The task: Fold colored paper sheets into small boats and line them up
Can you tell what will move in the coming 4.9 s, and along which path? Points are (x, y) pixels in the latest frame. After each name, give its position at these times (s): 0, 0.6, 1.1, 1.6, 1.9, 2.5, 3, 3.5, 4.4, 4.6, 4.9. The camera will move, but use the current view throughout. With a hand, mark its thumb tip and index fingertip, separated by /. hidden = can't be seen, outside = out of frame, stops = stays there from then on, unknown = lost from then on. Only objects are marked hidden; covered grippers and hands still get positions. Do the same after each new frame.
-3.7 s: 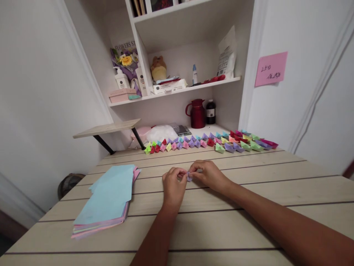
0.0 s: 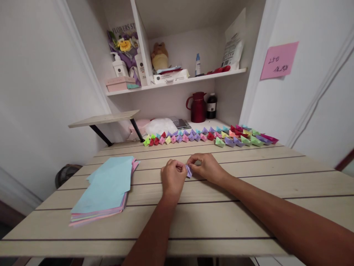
purple paper boat: (189, 171) (188, 170) (187, 172) (185, 171) (185, 172) (185, 174) (187, 172) (189, 171) (189, 161) stops
left hand: (181, 168)/(183, 170) (184, 172)/(186, 166) (185, 171)/(185, 173) (184, 174)/(184, 172) (185, 175)/(184, 173) (185, 178)/(184, 174) (185, 176)/(184, 172) (187, 177)/(189, 173) (183, 164)/(182, 165) stops
right hand: (192, 166)/(189, 167) (194, 165)/(191, 167) (194, 167)/(190, 168) (190, 174)/(184, 168) (191, 175)/(183, 170) (190, 174)/(185, 173) (190, 171)/(187, 171) (191, 170)/(192, 171) (190, 165)/(193, 163) stops

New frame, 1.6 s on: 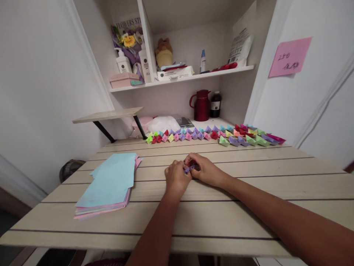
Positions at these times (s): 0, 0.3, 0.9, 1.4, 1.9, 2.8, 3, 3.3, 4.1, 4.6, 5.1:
purple paper boat: (188, 169) (188, 170) (188, 171) (190, 170) (192, 169) (193, 159) (193, 158) (192, 159) (190, 163) stops
left hand: (187, 171)/(187, 170) (188, 172)/(187, 171) (188, 176)/(187, 171) (188, 174)/(187, 170) (190, 174)/(192, 171) (186, 162)/(185, 163) (186, 161)/(185, 162) (185, 161)/(184, 163) (190, 167)/(189, 166) (189, 166)/(190, 168) (189, 160)/(190, 164)
right hand: (194, 172)/(187, 166) (194, 172)/(187, 168) (193, 172)/(188, 171) (193, 169)/(190, 169) (195, 168)/(195, 169) (193, 162)/(197, 161) (193, 163)/(198, 158) (193, 161)/(197, 159) (196, 163)/(196, 164) (194, 164)/(194, 165) (193, 156)/(193, 153)

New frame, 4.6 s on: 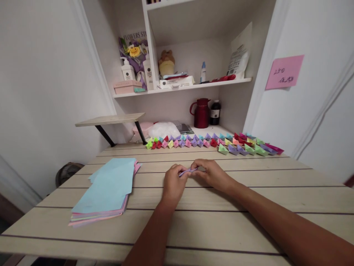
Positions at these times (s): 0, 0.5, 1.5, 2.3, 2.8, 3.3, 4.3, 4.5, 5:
purple paper boat: (188, 171) (188, 169) (188, 167) (195, 170) (195, 175) (196, 175) (198, 176) (197, 176) (199, 156)
left hand: (189, 174)/(189, 176) (188, 168)/(190, 172) (181, 161)/(188, 170) (187, 182)/(191, 171) (189, 181)/(192, 180) (193, 182)/(195, 181) (176, 174)/(175, 162) (176, 174)/(177, 167) (176, 173)/(180, 176)
right hand: (193, 172)/(193, 173) (193, 164)/(193, 160) (191, 164)/(191, 174) (200, 170)/(193, 160) (197, 166)/(193, 162) (195, 167)/(191, 163) (210, 184)/(202, 174) (207, 186)/(200, 177) (206, 157)/(206, 160)

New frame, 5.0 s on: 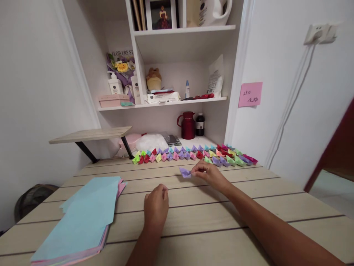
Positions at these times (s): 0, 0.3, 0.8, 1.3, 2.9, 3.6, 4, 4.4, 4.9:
purple paper boat: (185, 173) (200, 153) (198, 161) (199, 161) (195, 167) stops
light blue paper sheet: (83, 219) (83, 219) (83, 219) (83, 219) (83, 219) (93, 217) (93, 216) (94, 210) (84, 210)
left hand: (164, 192)/(168, 195) (166, 189)/(169, 193) (168, 190)/(171, 196) (170, 191)/(174, 197) outside (14, 263)/(28, 247) (11, 263)/(26, 246) (16, 265)/(32, 250) outside/(20, 255)
right hand: (193, 174)/(193, 176) (205, 152)/(205, 155) (202, 161)/(202, 163) (203, 161)/(203, 163) (171, 183)/(177, 189) (113, 205)/(118, 216) (115, 200)/(123, 216) (112, 203)/(116, 210) (108, 195)/(109, 204)

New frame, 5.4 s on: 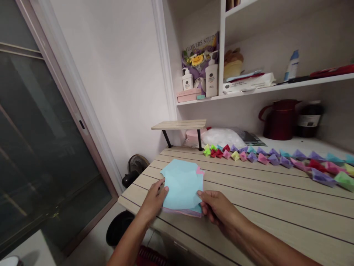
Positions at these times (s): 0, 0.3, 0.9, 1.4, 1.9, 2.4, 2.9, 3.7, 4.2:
large stack of colored paper: (183, 200) (183, 200) (187, 197) (193, 203) (216, 201) (217, 210) (230, 215) (274, 191) (299, 230)
light blue paper sheet: (183, 189) (184, 189) (187, 193) (193, 199) (215, 194) (220, 211) (234, 213) (274, 210) (303, 226)
left hand: (169, 188)/(167, 181) (172, 187)/(170, 180) (178, 194)/(172, 190) (180, 199)/(176, 193) (171, 197)/(172, 196) (192, 191)/(198, 191) (207, 192)/(219, 192) (259, 193)/(242, 182) (208, 201)/(209, 204)
right hand: (196, 190)/(202, 205) (194, 194)/(201, 212) (192, 188)/(198, 190) (196, 196)/(195, 183) (223, 197)/(213, 183) (224, 201)/(212, 186) (232, 197)/(220, 189) (280, 197)/(270, 185) (307, 206)/(305, 189)

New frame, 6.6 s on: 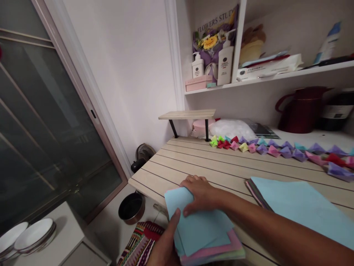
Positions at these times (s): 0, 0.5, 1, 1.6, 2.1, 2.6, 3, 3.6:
small stack of colored paper: (202, 225) (200, 211) (198, 198) (209, 186) (203, 175) (208, 174) (207, 164) (204, 169)
right hand: (185, 216)/(181, 192) (211, 166)/(208, 168) (234, 167)/(209, 181) (217, 182)/(217, 177) (215, 180)/(209, 168) (218, 183)/(214, 172) (215, 172)/(208, 160) (211, 175)/(204, 162)

